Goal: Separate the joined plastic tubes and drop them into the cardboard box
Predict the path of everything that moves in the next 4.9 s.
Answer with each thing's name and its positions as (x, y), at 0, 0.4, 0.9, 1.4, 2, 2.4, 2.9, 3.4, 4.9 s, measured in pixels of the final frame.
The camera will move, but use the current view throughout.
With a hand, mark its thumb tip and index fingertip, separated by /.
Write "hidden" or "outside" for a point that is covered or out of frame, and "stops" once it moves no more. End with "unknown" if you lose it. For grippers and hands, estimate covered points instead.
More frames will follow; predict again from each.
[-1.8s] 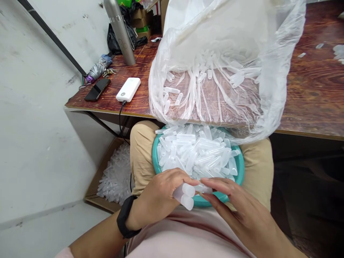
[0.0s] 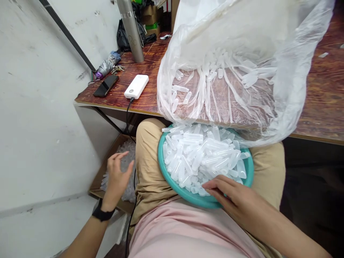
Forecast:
translucent plastic tube: hidden hidden (193, 166) (199, 179) (203, 184) (202, 190) (204, 189) (205, 188) (173, 161)
left hand: (134, 161)/(129, 156) (189, 167)/(189, 166) (193, 169)/(194, 163) (198, 182)/(200, 175) (199, 188)/(201, 182) (204, 196)/(201, 188) (204, 195)/(203, 189) (203, 192)/(204, 189) (190, 160)/(187, 165)
right hand: (210, 189)/(203, 188) (202, 190)/(190, 186) (206, 187)/(193, 180) (207, 187)/(203, 172) (214, 191)/(209, 182) (213, 198)/(206, 186) (215, 194)/(207, 175) (214, 190)/(206, 172) (203, 195)/(193, 188)

